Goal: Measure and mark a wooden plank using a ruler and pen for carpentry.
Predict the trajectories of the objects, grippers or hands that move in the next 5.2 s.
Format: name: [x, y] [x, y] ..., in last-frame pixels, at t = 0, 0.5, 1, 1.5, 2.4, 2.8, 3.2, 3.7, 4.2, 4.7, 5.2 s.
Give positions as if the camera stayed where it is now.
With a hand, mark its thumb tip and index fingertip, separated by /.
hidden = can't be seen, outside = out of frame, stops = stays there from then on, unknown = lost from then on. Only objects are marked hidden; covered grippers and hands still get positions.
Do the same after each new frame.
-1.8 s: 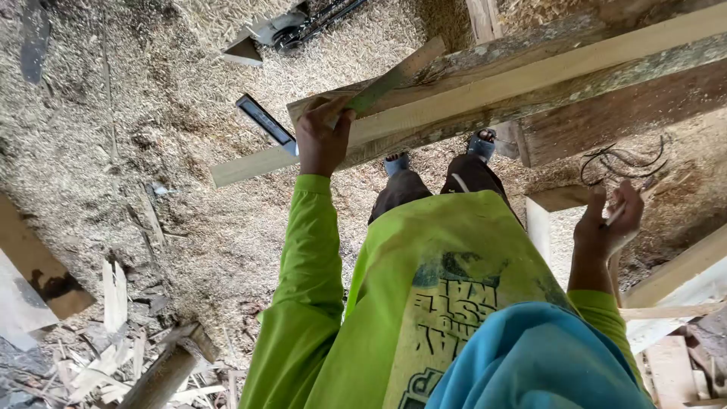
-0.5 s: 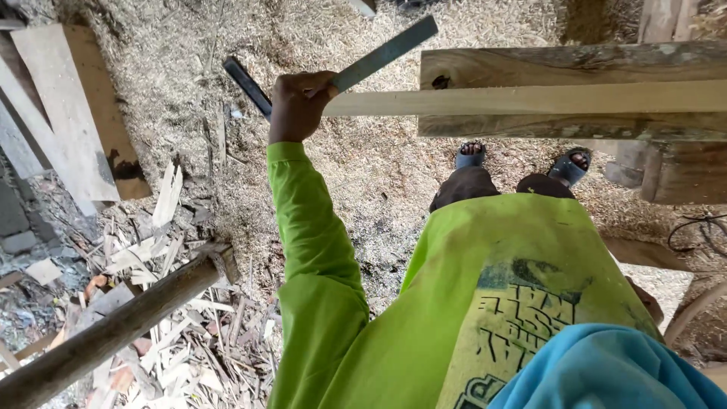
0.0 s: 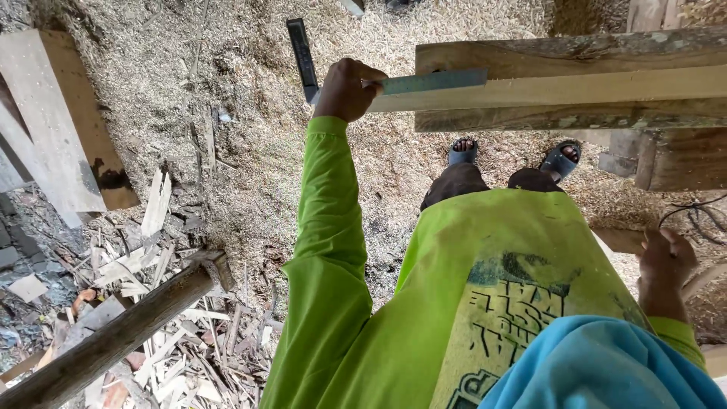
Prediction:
steel try square with black handle: [400, 85] [397, 83] [496, 84] [513, 78] [512, 79] [510, 76] [490, 82] [541, 87] [457, 80] [464, 76] [495, 87]
white pen with black ends: hidden hidden [621, 276] [594, 285] [597, 276] [599, 277] [584, 282] [571, 289] [606, 296] hidden hidden
left hand: [380, 84]/[387, 75] [378, 81]/[385, 74] [484, 80]/[490, 69] [492, 75]/[501, 63] [491, 79]/[495, 70] [487, 78]/[490, 68] [473, 82]/[477, 73] [520, 85]/[523, 82] [439, 82]/[443, 74] [448, 77]/[450, 72] [470, 89]/[472, 83]
right hand: [647, 231]/[658, 229] [614, 257]/[618, 259] [608, 258]/[614, 261] [585, 269]/[588, 273] [587, 261]/[592, 265] [588, 262]/[593, 266] [575, 267]/[578, 271] [560, 275]/[564, 278] [596, 285]/[603, 288] [588, 272]/[589, 276] [553, 283]/[544, 292]

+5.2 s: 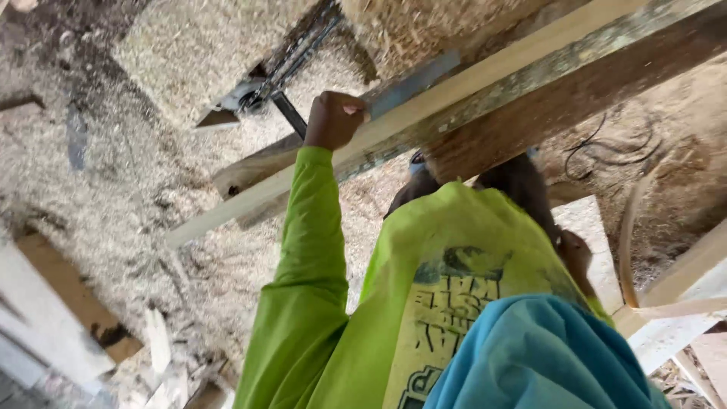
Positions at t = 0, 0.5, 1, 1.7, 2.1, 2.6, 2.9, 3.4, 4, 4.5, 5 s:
steel try square with black handle: [384, 101] [413, 79] [390, 91] [406, 89] [406, 91] [408, 90] [409, 90] [406, 93] [403, 93] [423, 67] [430, 51]
white pen with black ends: hidden hidden [612, 201] [614, 204] [613, 197] [618, 192] [618, 192] [615, 191] [614, 194] [621, 170] outside
left hand: [365, 113]/[364, 107] [398, 89]/[397, 77] [375, 99]/[374, 90] [391, 98]/[390, 88] [393, 100]/[392, 91] [393, 100]/[392, 90] [393, 102]/[393, 92] [391, 104]/[391, 94] [390, 104]/[388, 94] [405, 77]/[409, 61] [409, 68]/[408, 55]
right hand: [558, 227]/[555, 238] [599, 203]/[603, 203] [594, 189]/[597, 191] [597, 192]/[601, 195] [597, 187]/[601, 189] [600, 181]/[604, 183] [599, 181]/[605, 182] [595, 181]/[601, 183] [595, 182]/[600, 184] [600, 152]/[612, 148] outside

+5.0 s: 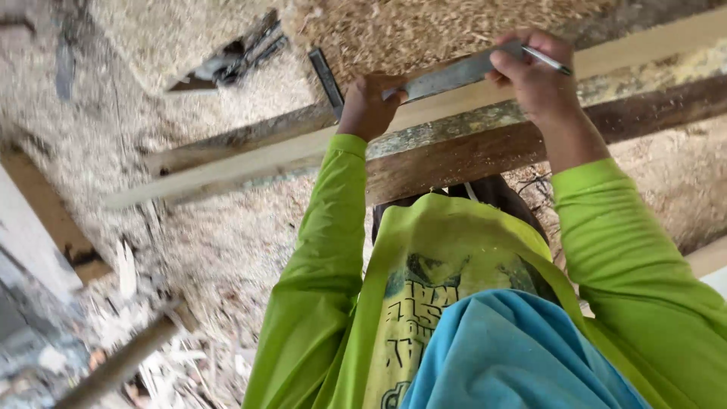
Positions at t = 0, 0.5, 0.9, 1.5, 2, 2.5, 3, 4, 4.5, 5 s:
steel try square with black handle: [426, 85] [397, 94] [394, 88] [395, 88] [395, 90] [396, 91] [398, 91] [408, 88] [420, 80] [390, 88]
white pen with black ends: [545, 59] [530, 63] [516, 62] [523, 63] [522, 62] [568, 76] [541, 88] [550, 68] [578, 47] [527, 60]
left hand: [403, 95]/[405, 82] [359, 97]/[325, 63] [363, 96]/[313, 61] [365, 96]/[312, 62] [364, 97]/[313, 62] [362, 100]/[312, 67] [362, 101]/[315, 68] [368, 99]/[322, 65] [382, 90]/[332, 55] [355, 96]/[301, 65]
right hand: [493, 55]/[494, 40] [491, 59]/[495, 51] [485, 65]/[492, 56] [491, 59]/[495, 55] [490, 60]/[496, 53] [561, 40]/[544, 47] [517, 69]/[520, 67] [532, 46]/[528, 44] [543, 45]/[553, 35] [496, 55]/[498, 47]

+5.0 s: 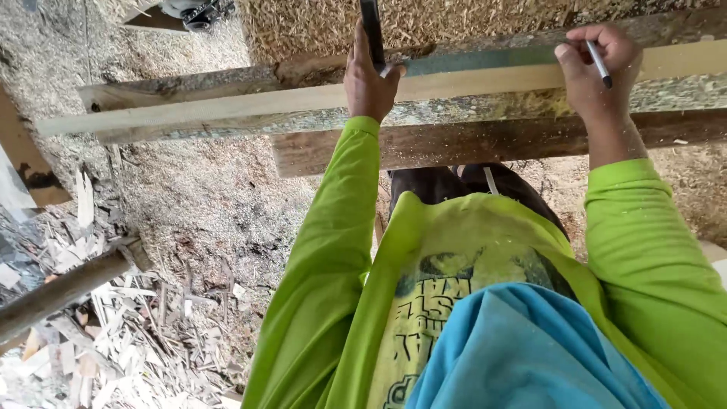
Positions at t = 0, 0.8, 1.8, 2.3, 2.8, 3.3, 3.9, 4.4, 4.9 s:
steel try square with black handle: [443, 64] [431, 68] [416, 68] [413, 66] [438, 62] [481, 52] [455, 68] [453, 68] [430, 77]
white pen with black ends: [598, 61] [581, 63] [588, 75] [584, 71] [601, 54] [650, 46] [608, 63] [610, 65] [622, 89]
left hand: [402, 65]/[354, 18] [393, 68]/[345, 22] [376, 72]/[329, 30] [374, 70]/[325, 28] [394, 62]/[348, 18] [436, 59]/[392, 6] [419, 72]/[370, 25] [417, 72]/[370, 24] [393, 79]/[344, 39]
right hand: [566, 50]/[570, 42] [552, 53]/[556, 48] [552, 61]/[551, 65] [550, 58]/[547, 61] [565, 36]/[567, 30] [615, 38]/[622, 27] [577, 48]/[583, 44] [576, 48]/[583, 46] [589, 64]/[588, 57]

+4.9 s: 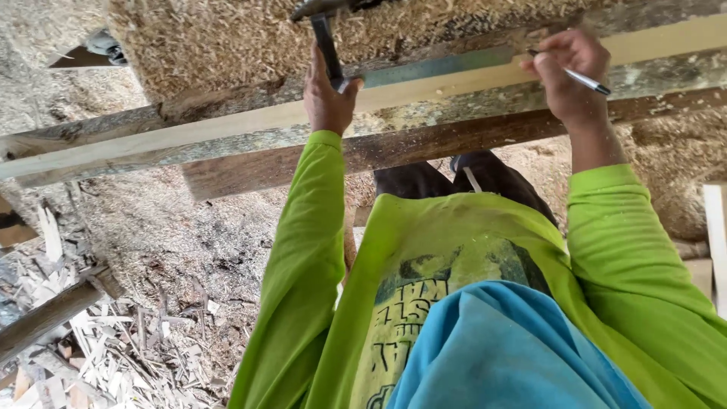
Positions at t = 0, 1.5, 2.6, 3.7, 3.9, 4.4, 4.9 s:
steel try square with black handle: [398, 74] [464, 64] [462, 57] [447, 65] [447, 65] [452, 61] [477, 60]
white pen with black ends: [575, 75] [637, 59] [622, 50] [607, 89] [603, 88] [604, 78] [642, 52]
left hand: [362, 79]/[310, 42] [421, 63]/[381, 18] [422, 65]/[377, 17] [411, 71]/[365, 26] [409, 72]/[364, 25] [413, 71]/[368, 24] [436, 70]/[390, 21]
right hand: [542, 52]/[541, 46] [598, 38]/[603, 31] [597, 30]/[601, 28] [592, 65]/[594, 60] [587, 64]/[589, 58] [589, 53]/[589, 53] [612, 35]/[620, 24]

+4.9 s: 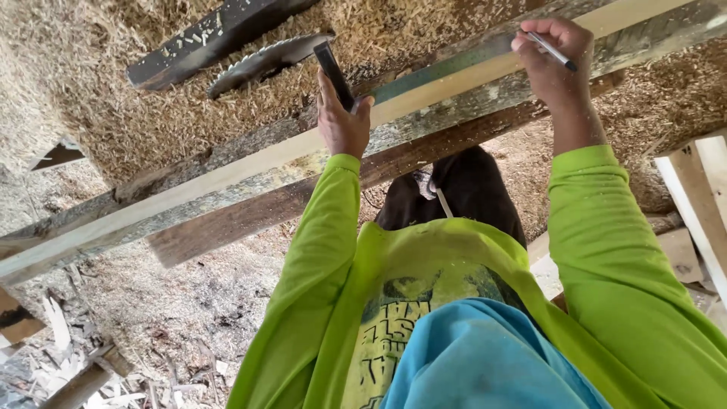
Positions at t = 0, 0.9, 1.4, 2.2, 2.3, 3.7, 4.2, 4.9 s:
steel try square with black handle: [403, 85] [385, 102] [381, 102] [381, 102] [384, 101] [378, 106] [389, 99] [442, 88]
white pen with black ends: [549, 49] [520, 71] [512, 68] [515, 66] [536, 69] [509, 93] [522, 59] [624, 20]
left hand: [370, 101]/[315, 69] [354, 111]/[301, 85] [352, 112]/[296, 86] [353, 112]/[300, 86] [354, 112]/[301, 84] [347, 117]/[295, 89] [359, 111]/[305, 85] [406, 102]/[353, 69]
right hand: [518, 39]/[523, 27] [489, 57]/[495, 56] [483, 56]/[491, 54] [486, 54]/[491, 54] [501, 45]/[500, 49] [488, 75]/[490, 72] [496, 37]/[497, 32] [569, 29]/[575, 20]

